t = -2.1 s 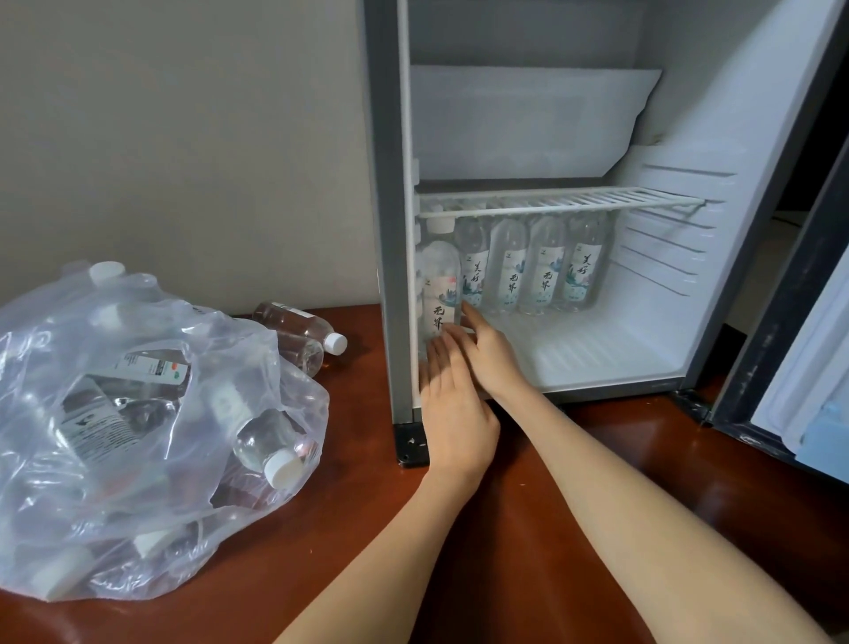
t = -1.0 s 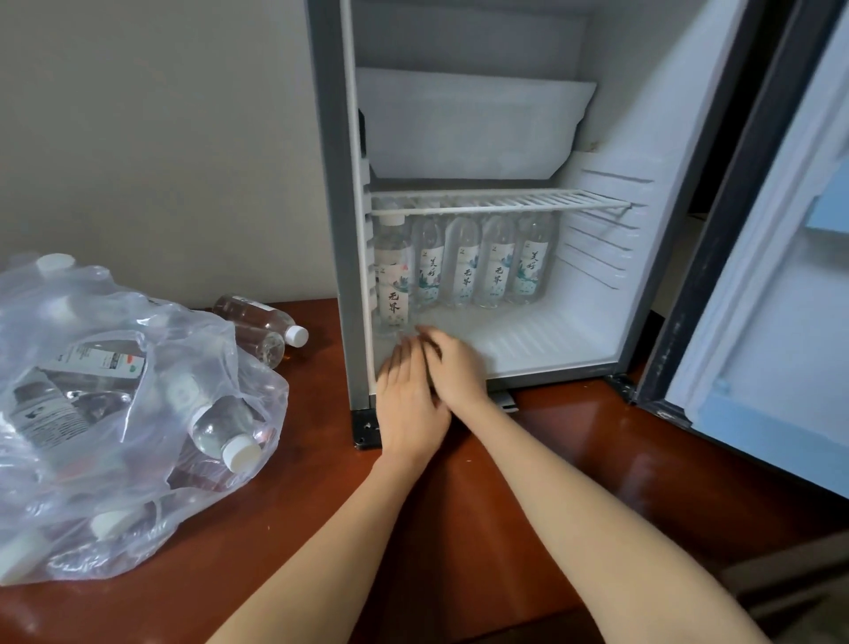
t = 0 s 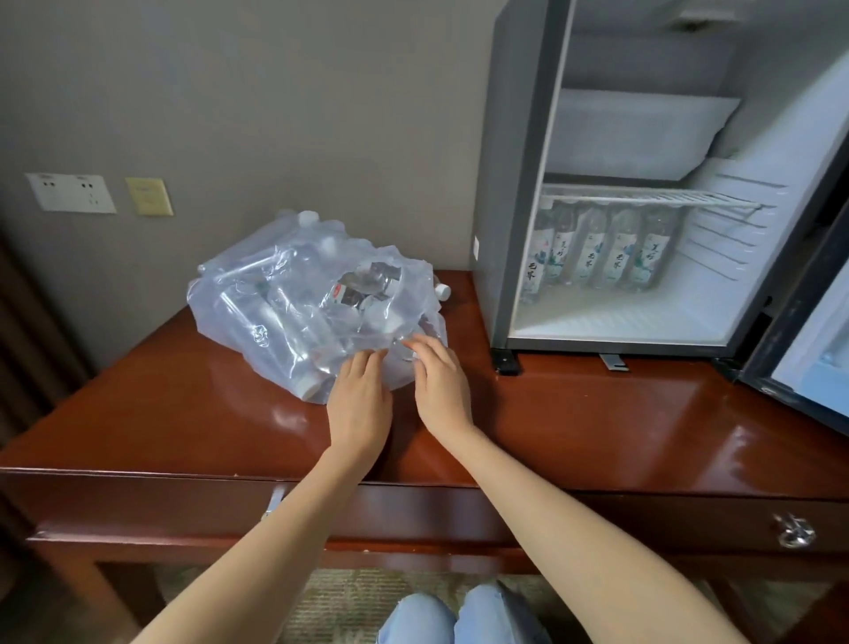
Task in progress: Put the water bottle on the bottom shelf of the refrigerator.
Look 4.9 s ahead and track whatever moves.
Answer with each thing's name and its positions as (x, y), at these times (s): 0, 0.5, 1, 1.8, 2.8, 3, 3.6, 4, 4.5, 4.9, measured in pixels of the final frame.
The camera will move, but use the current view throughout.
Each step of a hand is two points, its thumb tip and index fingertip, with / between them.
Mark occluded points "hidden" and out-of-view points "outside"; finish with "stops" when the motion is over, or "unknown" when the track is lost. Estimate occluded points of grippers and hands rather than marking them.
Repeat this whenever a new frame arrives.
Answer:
clear water bottle with white cap: (393, 325) (396, 325) (412, 343) (490, 375) (535, 351) (526, 337) (533, 335) (527, 340) (582, 310) (590, 279)
left hand: (374, 387)/(379, 347) (393, 359)/(379, 337) (392, 369)/(389, 338) (494, 394)/(483, 352) (537, 362)/(543, 363) (500, 353)/(488, 322) (527, 368)/(511, 337) (531, 378)/(515, 352) (572, 347)/(556, 306) (579, 314)/(559, 277)
right hand: (418, 358)/(407, 341) (408, 347)/(418, 326) (413, 362)/(423, 359) (539, 364)/(541, 368) (552, 346)/(515, 357) (538, 354)/(523, 351) (526, 360)/(533, 338) (526, 361)/(527, 346) (573, 331)/(580, 311) (583, 302)/(595, 284)

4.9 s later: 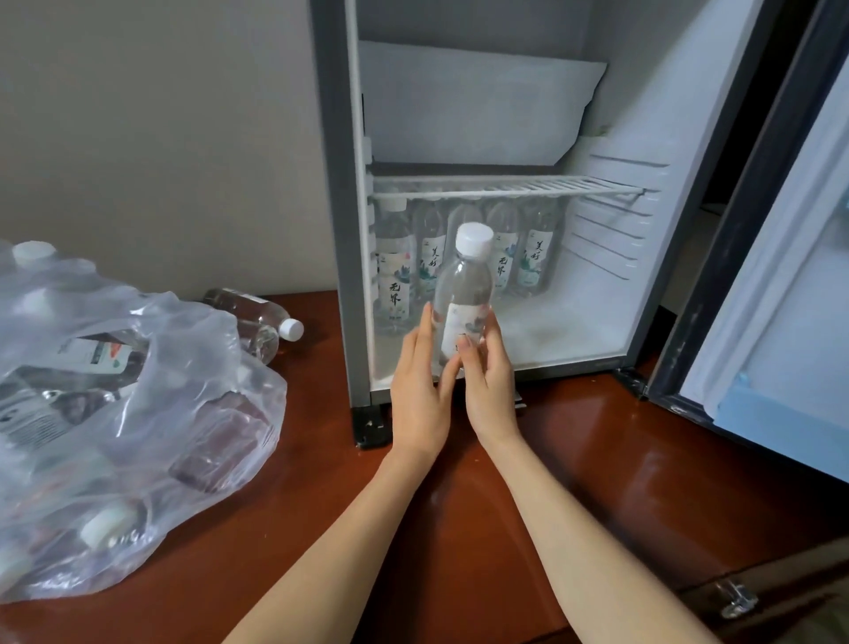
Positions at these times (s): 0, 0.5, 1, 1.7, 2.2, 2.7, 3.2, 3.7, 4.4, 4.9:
clear water bottle with white cap: (463, 303) (441, 275) (436, 263) stops
clear water bottle with white cap: hidden hidden hidden hidden hidden hidden hidden hidden (206, 344) (222, 371)
translucent plastic bottle wrap: (100, 418) (100, 418) (100, 418) (100, 418) (100, 418) (100, 418) (56, 393) (70, 375) (58, 374) (37, 376)
left hand: (456, 350)/(425, 302) (441, 318)/(414, 295) (422, 331)/(426, 303) (414, 376)/(423, 345) (267, 502)/(288, 457) (76, 569)/(86, 499) (112, 468)/(122, 393) (208, 396)/(203, 335) (208, 389)/(234, 320) (207, 389)/(239, 325)
right hand: (459, 333)/(474, 303) (447, 303)/(450, 279) (443, 285)/(455, 266) (439, 336)/(452, 314) (393, 416)/(376, 409) (190, 488)/(183, 461) (200, 417)/(199, 380) (221, 389)/(242, 370) (223, 377)/(251, 363) (239, 392)/(275, 388)

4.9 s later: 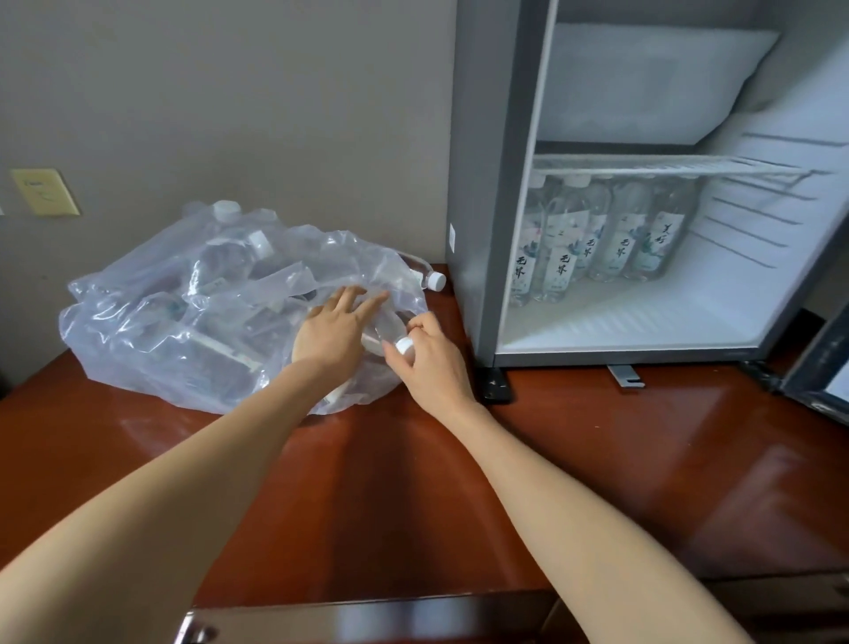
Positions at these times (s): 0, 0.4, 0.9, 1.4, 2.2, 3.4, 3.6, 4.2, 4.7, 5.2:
clear water bottle with white cap: (371, 323) (442, 351) (461, 369) (459, 373) (475, 353) (531, 413) (584, 422) (677, 369) (687, 318) (642, 268)
left hand: (355, 338)/(384, 285) (414, 366)/(416, 313) (461, 389)/(436, 337) (455, 398)/(432, 337) (464, 366)/(444, 320) (528, 455)/(492, 388) (569, 462)/(535, 393) (648, 409)/(618, 342) (645, 360)/(631, 293) (625, 321)/(598, 270)
right hand: (386, 342)/(409, 343) (486, 336)/(474, 362) (526, 336)/(501, 366) (498, 359)/(479, 355) (481, 363)/(473, 342) (531, 416)/(505, 394) (579, 425)/(543, 400) (659, 374)/(637, 367) (663, 332)/(647, 322) (626, 302)/(638, 280)

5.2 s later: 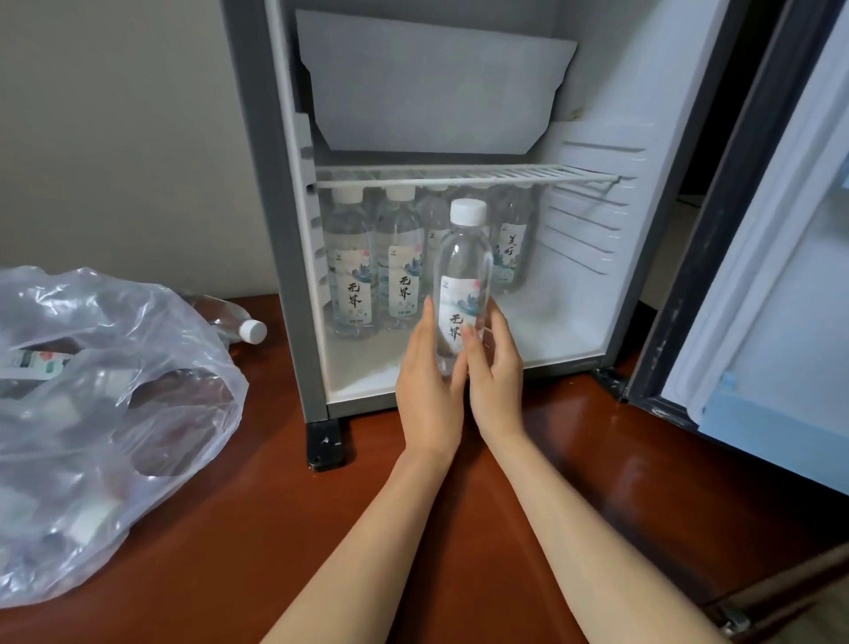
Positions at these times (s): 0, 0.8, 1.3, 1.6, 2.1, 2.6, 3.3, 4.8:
clear water bottle with white cap: (462, 289) (446, 260) stops
translucent plastic bottle wrap: (73, 425) (73, 425) (73, 425) (73, 425) (73, 425) (73, 425) (73, 425) outside
left hand: (466, 347)/(428, 293) (437, 322)/(420, 307) (428, 320)/(431, 306) (428, 323)/(425, 305) (425, 363)/(440, 334) (293, 480)/(318, 442) outside outside
right hand: (464, 326)/(479, 298) (454, 307)/(459, 281) (459, 302)/(465, 272) (457, 303)/(465, 285) (456, 340)/(452, 337) (391, 434)/(382, 434) (114, 533)/(105, 501) (108, 506)/(125, 485)

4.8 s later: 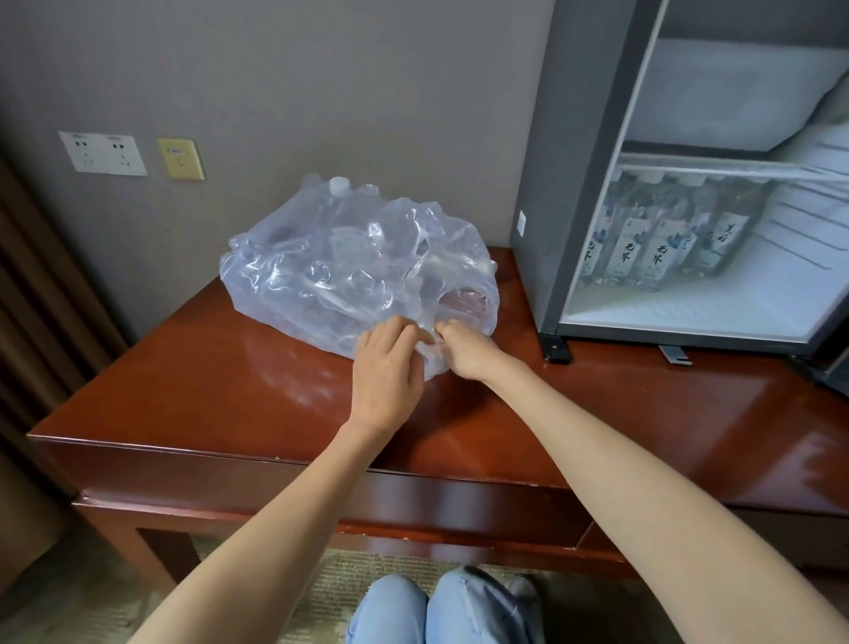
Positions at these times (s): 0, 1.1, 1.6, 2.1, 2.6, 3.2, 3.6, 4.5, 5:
clear water bottle with white cap: (402, 312) (433, 331) (473, 340) (518, 342) (531, 339) (530, 342) (564, 343) (617, 332) (715, 317)
left hand: (409, 351)/(423, 345) (407, 344)/(429, 307) (391, 353)/(424, 311) (482, 356)/(471, 302) (529, 356)/(500, 311) (525, 361)/(490, 319) (563, 372)/(516, 335) (613, 362)/(592, 337) (695, 357)/(683, 326)
right hand: (435, 346)/(435, 339) (454, 352)/(471, 350) (526, 335)/(531, 371) (598, 318)/(566, 332) (600, 315)/(568, 336) (585, 318)/(563, 320) (528, 347)/(532, 331) (616, 326)/(581, 336) (710, 320)/(658, 325)

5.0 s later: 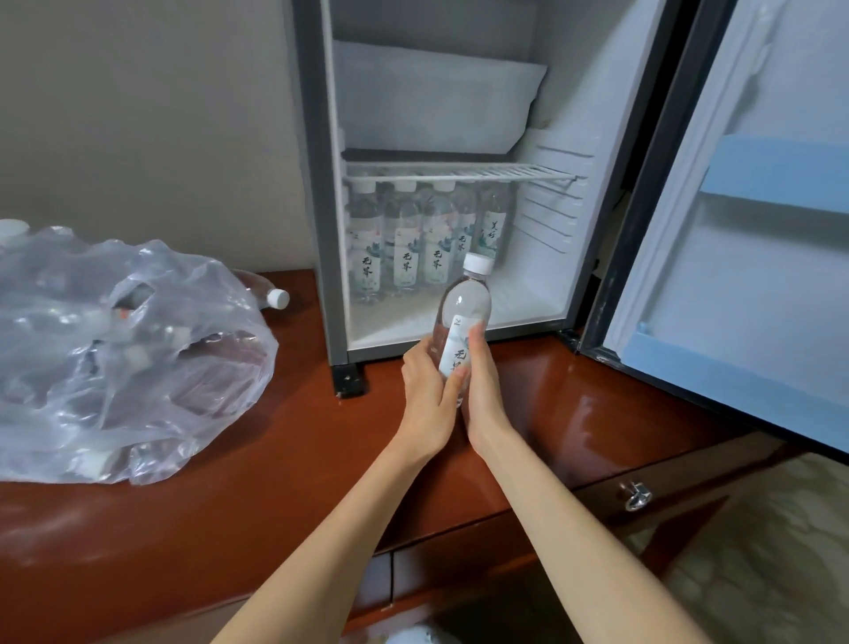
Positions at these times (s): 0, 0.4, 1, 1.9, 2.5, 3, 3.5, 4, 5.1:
clear water bottle with white cap: (460, 325) (504, 286) (498, 248) (475, 233) (473, 236) (473, 236) (473, 236) (473, 236) hidden
translucent plastic bottle wrap: (113, 356) (113, 356) (113, 356) (113, 356) (113, 356) (113, 356) (113, 356) (88, 343) (83, 351)
left hand: (464, 363)/(453, 332) (496, 323)/(480, 291) (497, 289)/(474, 254) (460, 278)/(466, 271) (459, 326)/(474, 303) (370, 401)/(384, 376) (172, 462)/(170, 413) (144, 399)/(137, 365) (113, 372)/(133, 325)
right hand: (469, 324)/(437, 334) (511, 295)/(485, 295) (503, 273)/(499, 257) (478, 255)/(483, 234) (488, 299)/(488, 290) (417, 366)/(415, 355) (230, 426)/(225, 399) (217, 399)/(186, 382) (173, 338)/(182, 334)

